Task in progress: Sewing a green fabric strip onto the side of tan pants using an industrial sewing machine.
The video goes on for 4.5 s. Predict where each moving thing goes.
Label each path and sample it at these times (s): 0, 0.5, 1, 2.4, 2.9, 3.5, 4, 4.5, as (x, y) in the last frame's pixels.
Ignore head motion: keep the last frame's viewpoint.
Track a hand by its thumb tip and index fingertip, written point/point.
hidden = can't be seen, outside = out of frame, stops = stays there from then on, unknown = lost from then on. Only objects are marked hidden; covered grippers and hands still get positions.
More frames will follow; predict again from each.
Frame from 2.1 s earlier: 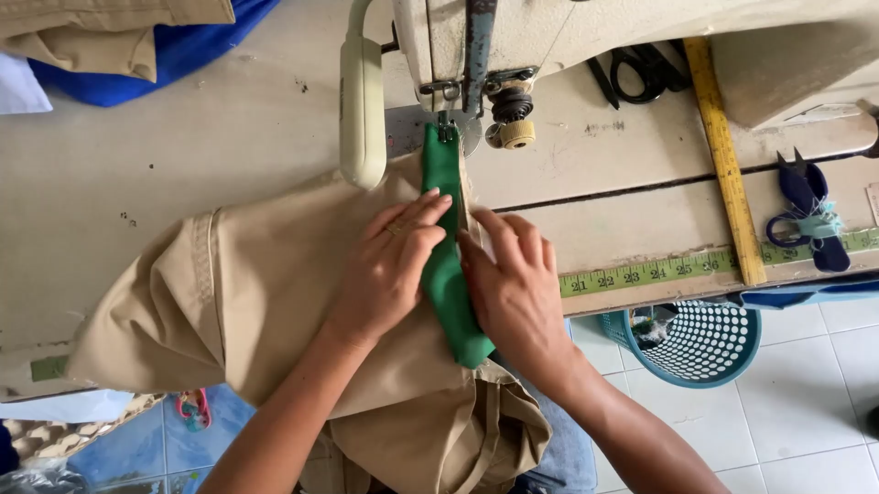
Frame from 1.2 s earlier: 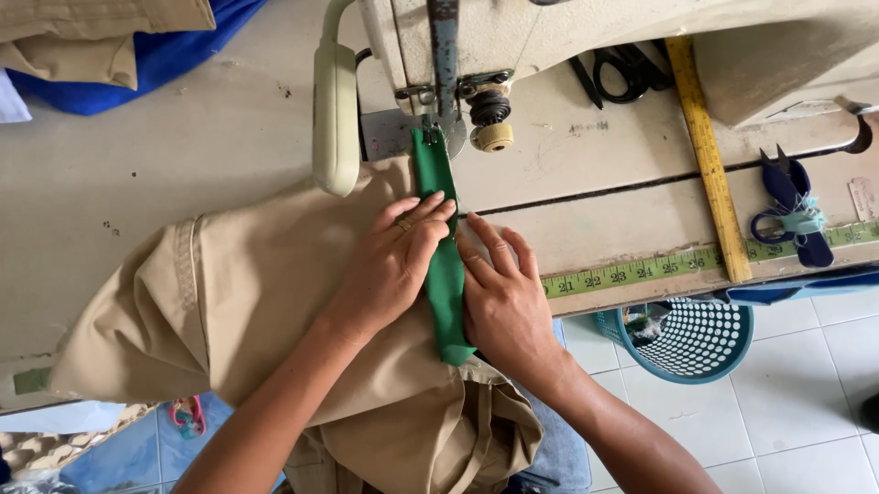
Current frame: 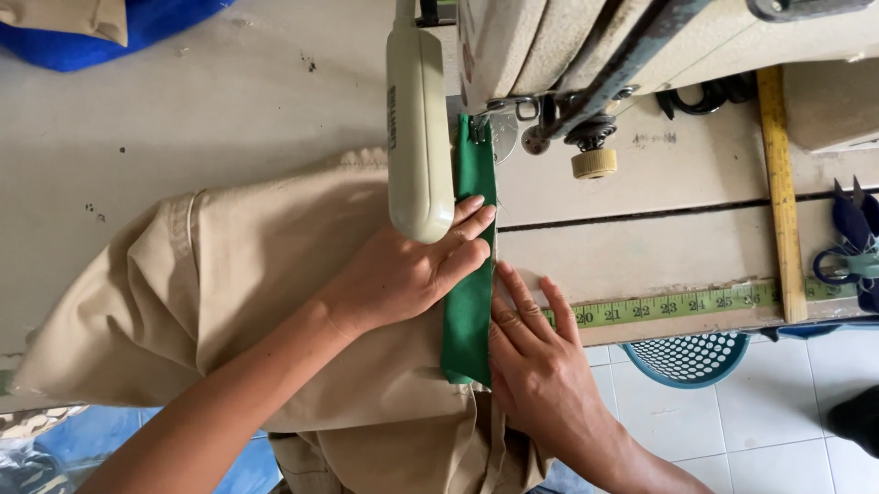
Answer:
tan pants: (282, 281) (283, 265) (304, 296) (287, 268) (295, 238) (312, 297) (308, 344) (296, 343)
green fabric strip: (471, 274) (470, 251) (477, 237) (476, 230) (469, 230) (486, 280) (491, 318) (454, 387)
left hand: (468, 250)/(465, 257) (483, 216)/(467, 223) (483, 281)/(482, 274) (460, 236)/(464, 252) (480, 199)/(483, 189) (494, 353)/(492, 347) (492, 384)/(496, 370) (434, 383)/(451, 377)
right hand: (499, 343)/(490, 327) (491, 326)/(488, 312) (510, 354)/(498, 342) (495, 335)/(480, 311) (486, 312)/(481, 297) (494, 432)/(502, 380) outside (511, 419)/(464, 444)

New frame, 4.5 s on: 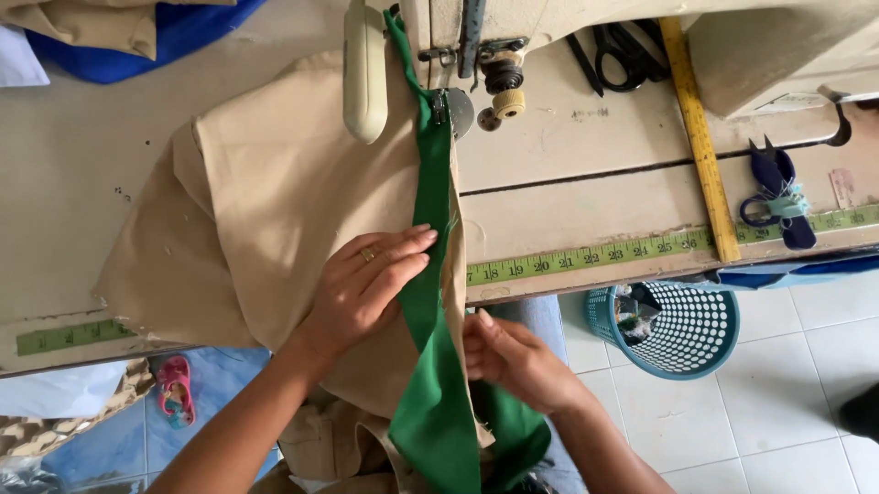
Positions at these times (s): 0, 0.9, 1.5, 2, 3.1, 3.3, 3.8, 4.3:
tan pants: (302, 240) (301, 241) (306, 229) (320, 217) (323, 209) (319, 210) (303, 189) (292, 176)
green fabric strip: (429, 268) (430, 276) (449, 263) (462, 246) (461, 235) (460, 235) (464, 231) (464, 225)
left hand: (412, 264)/(425, 260) (422, 265)/(428, 263) (432, 255)/(444, 260) (463, 257)/(473, 249) (473, 269)/(481, 263) (452, 321)/(488, 290) (446, 245)/(475, 203) (437, 234)/(468, 200)
right hand: (484, 317)/(446, 344) (478, 317)/(499, 333) (477, 298)/(462, 266) (505, 315)/(483, 270) (507, 260)/(482, 231) (484, 282)/(465, 235) (476, 290)/(463, 242) (465, 278)/(455, 234)

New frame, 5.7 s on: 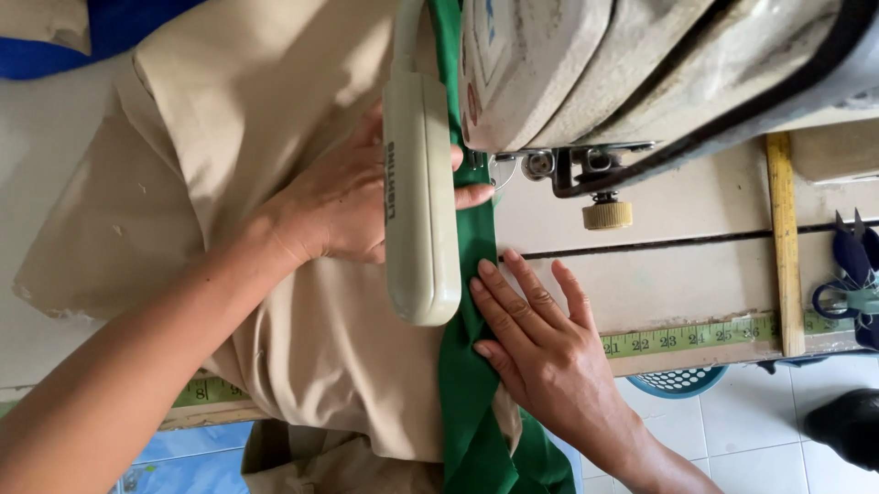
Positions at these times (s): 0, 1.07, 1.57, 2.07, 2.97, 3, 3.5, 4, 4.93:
tan pants: (302, 172) (302, 289) (287, 348) (336, 288) (386, 317) (387, 316) (286, 336) (247, 384) (249, 337)
green fabric strip: (471, 261) (474, 319) (482, 338) (482, 338) (558, 316) (561, 315) (474, 349) (512, 360) (475, 343)
left hand: (429, 254)/(482, 191) (441, 245)/(417, 210) outside (373, 448)/(375, 416) (262, 443)/(320, 384) (258, 448)/(301, 387) (18, 403)/(29, 369) outside (179, 340)/(149, 282)

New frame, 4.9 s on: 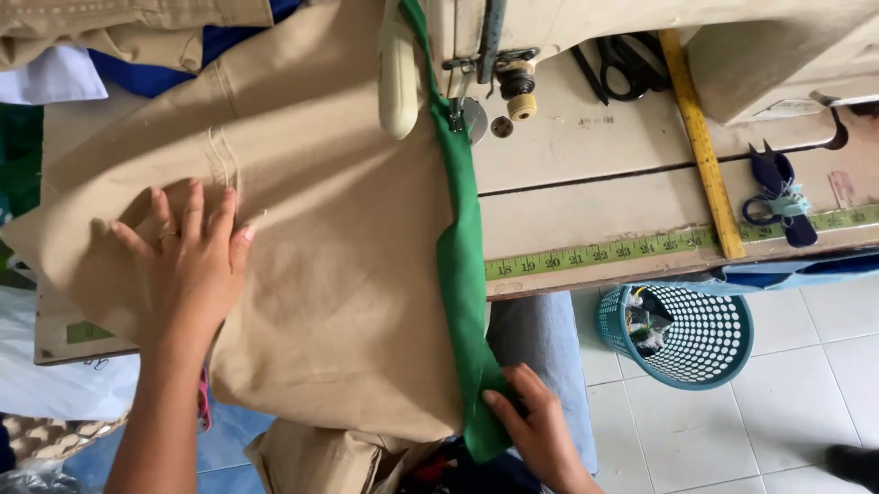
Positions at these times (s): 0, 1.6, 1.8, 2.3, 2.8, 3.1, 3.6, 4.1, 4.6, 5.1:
green fabric strip: (463, 261) (457, 260) (437, 269) (418, 266) (413, 251) (419, 254) (417, 250) (416, 249) (415, 241) (404, 241)
left hand: (250, 233)/(234, 194) (473, 278)/(473, 275) (443, 283)/(445, 282) (422, 280)/(423, 279) (396, 280)/(435, 265) (387, 286)/(440, 266) (387, 283)/(437, 264) (399, 278)/(434, 266) (400, 268)/(423, 250) (442, 290)/(460, 272)

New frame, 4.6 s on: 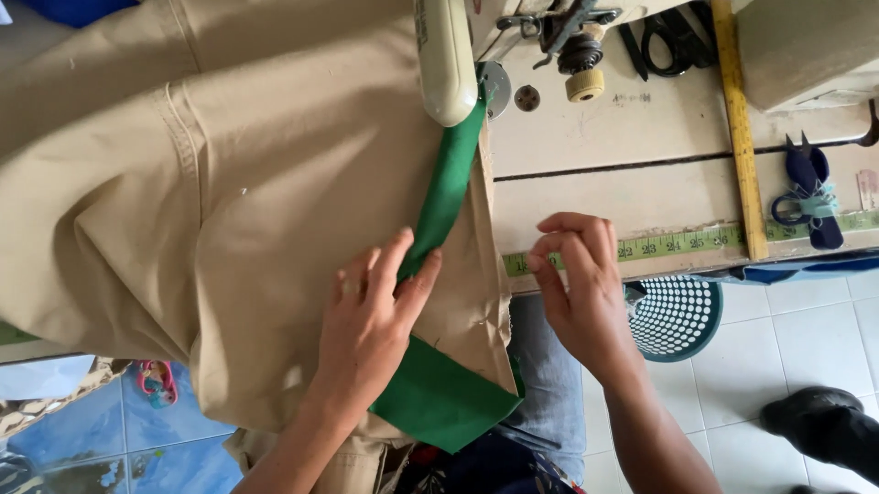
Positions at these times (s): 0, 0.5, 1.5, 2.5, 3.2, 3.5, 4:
tan pants: (268, 220) (265, 217) (257, 220) (243, 222) stops
green fabric strip: (426, 240) (414, 242) (408, 240) stops
left hand: (413, 280)/(441, 257) (464, 306)/(486, 286) (467, 298)/(491, 280) (458, 303)/(490, 281) (450, 303)/(484, 283) stops
right hand: (532, 254)/(539, 259) (527, 259)/(535, 265) (477, 206)/(491, 205) (477, 177)/(490, 179) (487, 143)/(499, 147) (479, 146)/(491, 148) (479, 151)/(489, 152)

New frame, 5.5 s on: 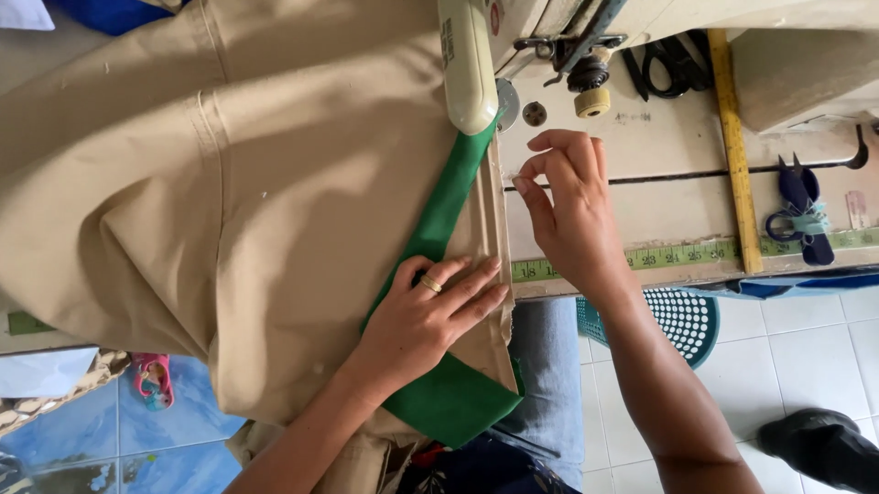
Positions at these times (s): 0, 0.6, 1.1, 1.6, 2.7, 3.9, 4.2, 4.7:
tan pants: (282, 220) (281, 230) (308, 239) (297, 238) (297, 227) (322, 243) stops
green fabric strip: (427, 244) (427, 247) (435, 246) (432, 251) (416, 201) (446, 250) (439, 284) (501, 292)
left hand: (473, 305)/(507, 284) (476, 311)/(504, 290) (475, 299)/(508, 290) (474, 315)/(504, 299) (457, 264)/(493, 244) (470, 321)/(500, 306) (419, 321)/(416, 273) (503, 390)/(498, 324)
right hand: (517, 173)/(527, 178) (611, 234)/(613, 226) (671, 316)/(674, 298) (521, 163)/(528, 167) (515, 300)/(523, 294) (527, 345)/(522, 355) (549, 363)/(551, 354) (494, 424)/(501, 402)

